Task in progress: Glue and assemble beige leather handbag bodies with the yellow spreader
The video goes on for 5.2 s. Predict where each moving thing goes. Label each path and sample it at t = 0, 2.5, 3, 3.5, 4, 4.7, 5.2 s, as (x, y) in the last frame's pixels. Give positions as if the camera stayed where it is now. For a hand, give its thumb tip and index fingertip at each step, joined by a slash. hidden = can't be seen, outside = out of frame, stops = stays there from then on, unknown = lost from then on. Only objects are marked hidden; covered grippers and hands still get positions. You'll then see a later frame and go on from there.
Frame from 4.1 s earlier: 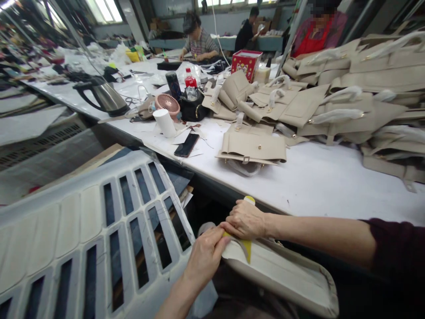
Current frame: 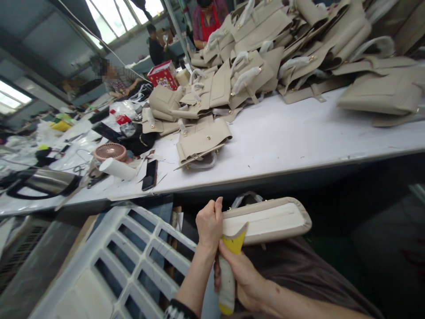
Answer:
yellow glue spreader: (229, 264) (292, 138) stops
beige leather handbag body: (262, 221) (264, 221) (247, 199) stops
beige oval base panel with studs: hidden hidden (286, 244) (258, 230) (255, 222) (256, 220) (250, 223)
left hand: (220, 200)/(219, 216) (243, 224)/(233, 200) (228, 240)/(220, 220) (217, 231)/(214, 236) (215, 221)/(213, 231) (211, 218)/(209, 232) unknown

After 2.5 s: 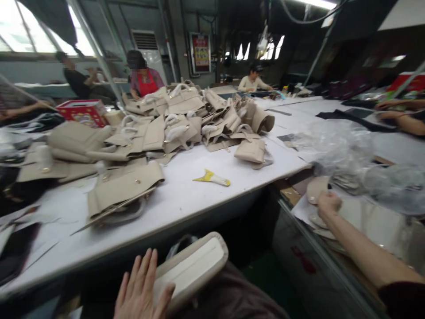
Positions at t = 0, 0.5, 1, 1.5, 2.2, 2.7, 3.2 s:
beige leather handbag body: (188, 269) (171, 248) stops
beige oval base panel with studs: hidden (195, 288) (176, 285) (177, 275) (180, 272) (174, 279) (173, 279)
left hand: (166, 285)/(153, 257) outside/(132, 294) (121, 315)/outside (125, 299)/(123, 318) (120, 298)/outside unknown

